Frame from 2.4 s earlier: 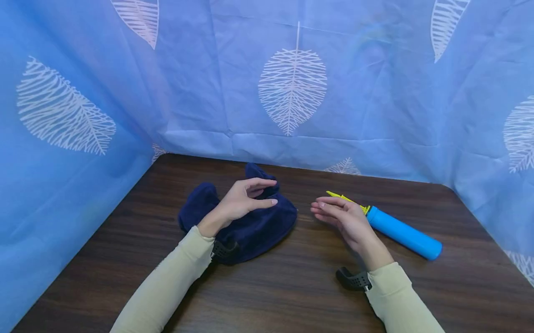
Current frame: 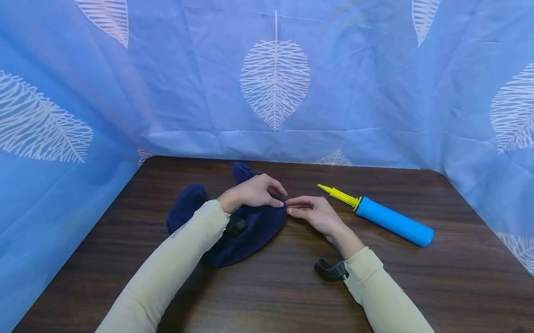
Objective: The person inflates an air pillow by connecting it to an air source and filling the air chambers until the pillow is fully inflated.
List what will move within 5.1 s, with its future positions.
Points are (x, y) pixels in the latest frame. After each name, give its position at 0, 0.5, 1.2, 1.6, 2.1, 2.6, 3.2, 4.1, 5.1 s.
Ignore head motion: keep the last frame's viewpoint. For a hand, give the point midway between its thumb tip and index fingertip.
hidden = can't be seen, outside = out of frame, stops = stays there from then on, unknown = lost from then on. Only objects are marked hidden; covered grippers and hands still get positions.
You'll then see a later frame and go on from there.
left hand: (291, 200) (290, 204) (288, 203) (287, 202) (288, 202) (287, 200) (288, 203) (284, 199) (274, 201)
right hand: (293, 206) (293, 208) (295, 207) (294, 208) (295, 210) (294, 213) (294, 213) (292, 218) (282, 231)

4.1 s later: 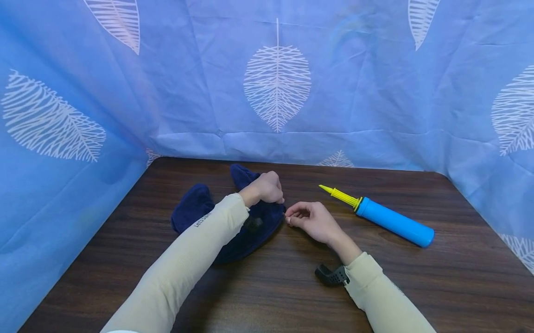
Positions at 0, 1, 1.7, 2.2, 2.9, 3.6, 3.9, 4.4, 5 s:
navy blue inflatable neck pillow: (244, 222) (240, 224) (235, 222) (236, 220) (237, 224) (238, 228) (238, 224) (236, 216) (237, 218)
left hand: (285, 199) (275, 200) (266, 214) (266, 212) (265, 210) (267, 210) (269, 210) (286, 230) (281, 211)
right hand: (293, 217) (283, 229) (281, 231) (281, 231) (289, 222) (286, 227) (288, 225) (297, 210) (295, 212)

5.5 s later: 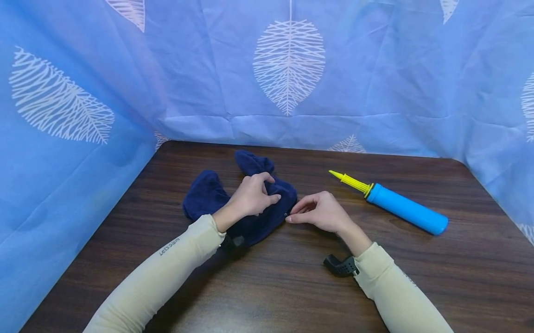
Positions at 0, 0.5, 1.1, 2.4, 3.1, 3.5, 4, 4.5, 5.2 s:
left hand: (284, 190) (285, 189) (287, 185) (281, 177) (276, 170) (279, 174) (279, 183) (272, 201) (257, 198)
right hand: (296, 216) (291, 217) (293, 213) (282, 240) (271, 247) (275, 245) (292, 227) (296, 219) (298, 214)

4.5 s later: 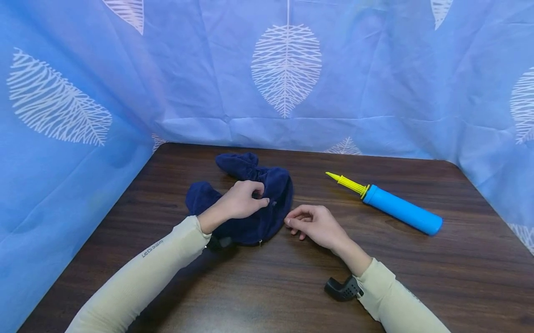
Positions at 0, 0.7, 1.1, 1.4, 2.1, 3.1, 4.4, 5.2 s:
blue and yellow hand air pump: (390, 203) (390, 203) (390, 203) (390, 203) (390, 204) (361, 209) (345, 210) (344, 210)
left hand: (270, 202) (255, 200) (253, 199) (253, 200) (254, 202) (254, 201) (270, 200) (272, 203)
right hand: (293, 220) (296, 215) (361, 181) (389, 178) (381, 195) (347, 207) (332, 209) (332, 209)

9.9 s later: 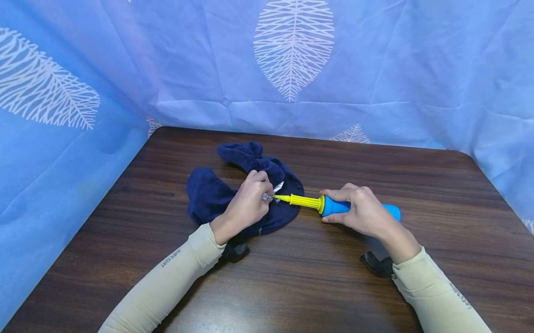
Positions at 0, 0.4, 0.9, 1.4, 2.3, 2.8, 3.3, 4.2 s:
blue and yellow hand air pump: (340, 207) (340, 207) (340, 205) (342, 205) (345, 205) (368, 207) (361, 202) (344, 200)
right hand: (329, 205) (329, 205) (345, 204) (389, 205) (392, 208) (419, 208) (411, 205) (391, 201)

